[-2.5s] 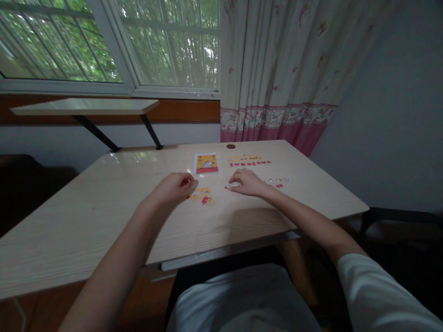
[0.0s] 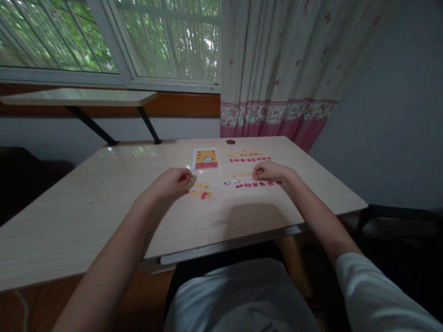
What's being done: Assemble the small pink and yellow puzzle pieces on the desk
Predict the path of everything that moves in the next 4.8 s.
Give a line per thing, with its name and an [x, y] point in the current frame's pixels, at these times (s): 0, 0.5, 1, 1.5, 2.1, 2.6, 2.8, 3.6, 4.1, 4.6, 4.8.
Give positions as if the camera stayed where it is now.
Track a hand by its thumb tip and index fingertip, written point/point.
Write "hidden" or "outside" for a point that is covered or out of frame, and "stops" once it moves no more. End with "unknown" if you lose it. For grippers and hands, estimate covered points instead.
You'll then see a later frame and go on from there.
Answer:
white patterned puzzle piece: [227, 183] [227, 183] [228, 183] [237, 180] hidden hidden hidden hidden hidden hidden hidden
yellow puzzle piece with dark mark: hidden hidden hidden hidden [185, 193] [184, 192] [183, 192] [183, 191] [208, 177] [215, 183] [216, 182]
left hand: [190, 180]/[192, 182] [189, 180]/[192, 181] [189, 180]/[191, 182] [187, 191]/[186, 191] [185, 196]/[183, 194] [185, 196]/[183, 193] [184, 197]/[181, 195] [186, 196]/[182, 193] [211, 179]/[207, 178] [217, 184]/[212, 182] [216, 184]/[212, 181]
right hand: [255, 179]/[254, 180] [245, 180]/[245, 179] [234, 182]/[225, 184] [244, 177]/[236, 182] [229, 188]/[221, 191] [227, 190]/[221, 192] [226, 190]/[220, 192] [226, 190]/[221, 192] [220, 185]/[217, 178] stops

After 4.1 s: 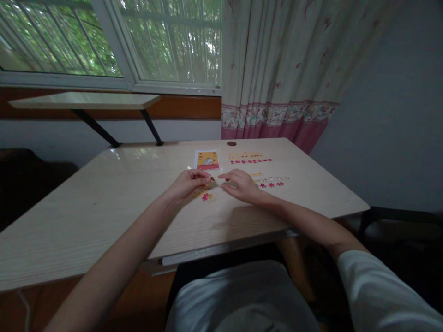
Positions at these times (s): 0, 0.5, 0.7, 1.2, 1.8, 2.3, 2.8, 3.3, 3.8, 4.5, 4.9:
yellow puzzle piece with dark mark: [210, 179] [218, 184] [218, 184] [236, 168] [239, 163] [266, 154] stops
yellow puzzle piece: hidden hidden hidden hidden hidden hidden hidden hidden [197, 188] [216, 186] [219, 189]
left hand: [213, 181]/[209, 180] [219, 185]/[213, 184] [218, 186]/[214, 182] [191, 177]/[192, 179] [190, 179]/[191, 180] [190, 180]/[192, 181] [189, 181]/[191, 182] [195, 185]/[196, 184] [199, 189]/[196, 190] [216, 191]/[210, 184] [217, 192]/[211, 185]
right hand: [221, 186]/[218, 180] [220, 187]/[219, 182] [221, 187]/[220, 181] [237, 170]/[237, 165] [241, 165]/[240, 160] [263, 156]/[266, 155] [266, 158]/[268, 156] [247, 164]/[245, 163] [227, 188]/[224, 189] [221, 191]/[217, 182] [220, 193]/[219, 188]

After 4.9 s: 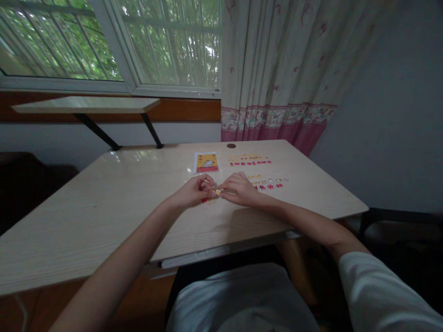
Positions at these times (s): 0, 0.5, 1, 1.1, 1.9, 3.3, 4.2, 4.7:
yellow puzzle piece: [219, 192] [236, 168] [246, 165] [250, 165] [267, 175] [266, 176] [266, 176] hidden
yellow puzzle piece: hidden hidden hidden hidden hidden [200, 189] [207, 186] [229, 174]
left hand: [217, 195]/[211, 188] [199, 182]/[197, 182] [196, 186]/[195, 191] [195, 186]/[194, 191] [196, 188]/[195, 191] [199, 190]/[199, 189] [207, 188]/[201, 180] [205, 189]/[203, 183]
right hand: [220, 195]/[218, 191] [237, 171]/[235, 167] [249, 166]/[246, 163] [253, 166]/[250, 164] [270, 179]/[268, 176] [224, 191]/[221, 193] [209, 190]/[207, 183] [232, 178]/[232, 173]

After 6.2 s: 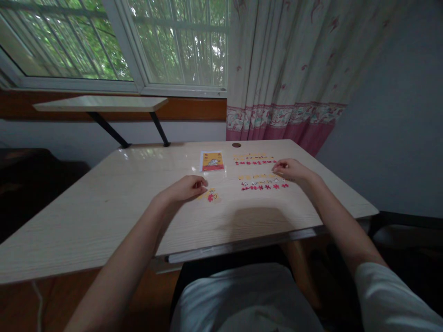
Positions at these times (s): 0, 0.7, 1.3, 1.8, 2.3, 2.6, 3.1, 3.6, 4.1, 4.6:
yellow puzzle piece with small markings: [211, 191] [210, 189] [208, 189] [216, 182] [220, 182] [223, 178] [238, 169] [243, 162] [285, 171] [284, 173]
pink puzzle piece: [210, 197] [210, 197] [210, 197] [210, 197] [210, 197] [210, 197] [210, 197] [208, 195] [207, 195] [206, 189]
left hand: [206, 190]/[206, 189] [210, 191]/[211, 190] [209, 190]/[207, 190] [216, 183]/[213, 183] [218, 184]/[213, 177] [216, 185]/[213, 179] [206, 199]/[209, 194] [206, 200]/[210, 195] [205, 201]/[206, 197] [211, 193]/[206, 193]
right hand: [274, 171]/[274, 172] [226, 193]/[223, 193] [222, 193]/[218, 189] [221, 188]/[218, 180] [221, 187]/[221, 181] [225, 181]/[224, 176] [240, 172]/[237, 166] [246, 167]/[243, 162] [286, 171]/[286, 171] [283, 172]/[283, 171]

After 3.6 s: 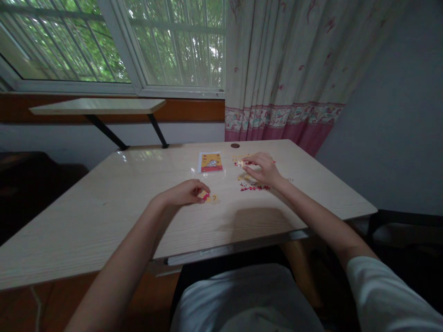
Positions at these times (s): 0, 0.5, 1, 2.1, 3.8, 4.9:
yellow puzzle piece with small markings: [241, 163] [283, 171] [282, 173] stops
pink puzzle piece: [206, 196] [205, 196] [204, 191] [221, 185] hidden [280, 162]
left hand: [204, 201]/[209, 196] [204, 202]/[205, 198] [209, 195]/[204, 194] [218, 187]/[215, 184] [196, 186]/[197, 189] [201, 197]/[199, 196]
right hand: [244, 168]/[241, 163] [285, 171]/[284, 171] [281, 172]/[281, 171] [224, 187]/[223, 183] unknown

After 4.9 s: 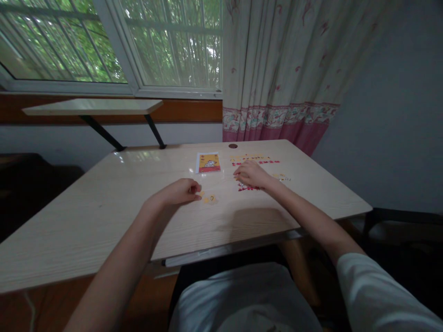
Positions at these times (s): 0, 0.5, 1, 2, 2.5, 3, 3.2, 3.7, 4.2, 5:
yellow puzzle piece: [200, 195] [202, 194] [203, 195] [216, 192] [217, 192] [234, 169] [236, 167] [254, 161] [291, 173] [289, 175]
yellow puzzle piece: [194, 197] [194, 197] [194, 197] [194, 197] [194, 197] [194, 197] [193, 197] [193, 197] [194, 198] [203, 188]
left hand: [199, 198]/[197, 196] [202, 196]/[199, 197] [202, 197]/[202, 196] [214, 194]/[210, 185] [215, 194]/[215, 187] [198, 193]/[196, 192] [194, 199]/[190, 197] [192, 201]/[191, 197] [191, 202]/[191, 198] [202, 194]/[200, 192]
right hand: [237, 177]/[235, 177] [223, 197]/[220, 197] [222, 197]/[219, 197] [219, 194]/[218, 191] [220, 194]/[219, 191] [235, 172]/[234, 168] [237, 170]/[236, 166] [255, 164]/[254, 162] [291, 175]/[291, 175] [258, 168]/[255, 169]

